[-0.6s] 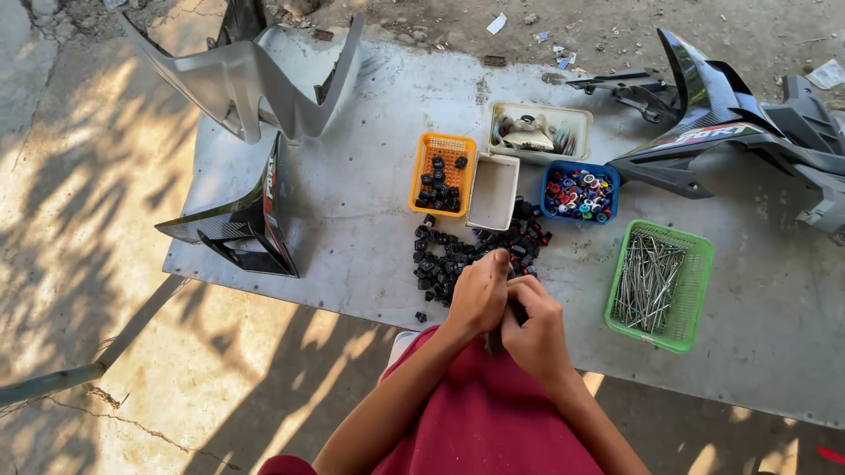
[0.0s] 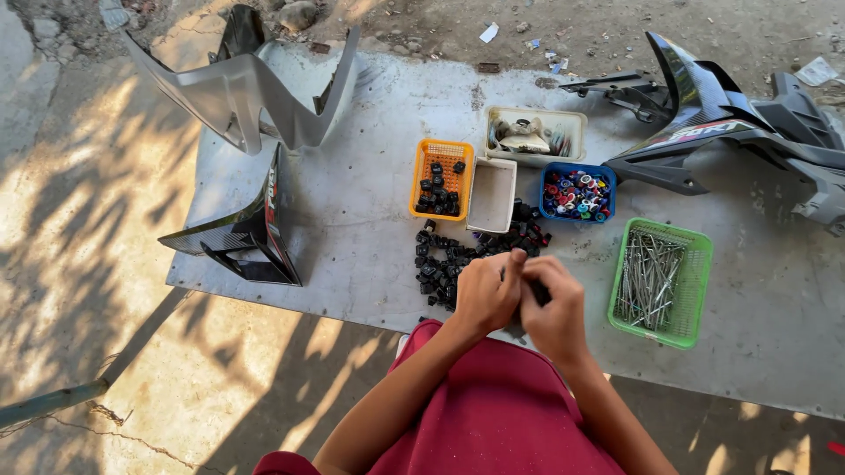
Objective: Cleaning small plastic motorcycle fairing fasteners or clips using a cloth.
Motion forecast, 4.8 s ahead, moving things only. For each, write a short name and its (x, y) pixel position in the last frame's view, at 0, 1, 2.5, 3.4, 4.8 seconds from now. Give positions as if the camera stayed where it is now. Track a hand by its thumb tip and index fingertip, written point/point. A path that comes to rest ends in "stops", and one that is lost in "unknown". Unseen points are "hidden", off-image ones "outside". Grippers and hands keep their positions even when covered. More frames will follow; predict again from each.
dark gray cleaning cloth: (526, 301) (521, 286) (518, 285) (518, 280) (516, 265)
left hand: (521, 252)/(514, 278) (505, 244)/(508, 275) (495, 226)/(521, 246) (508, 257)/(518, 249) (496, 230)/(506, 251)
right hand: (524, 274)/(526, 271) (514, 266)/(515, 261) (511, 257)/(517, 253) (531, 258)/(536, 244) (503, 256)/(504, 251)

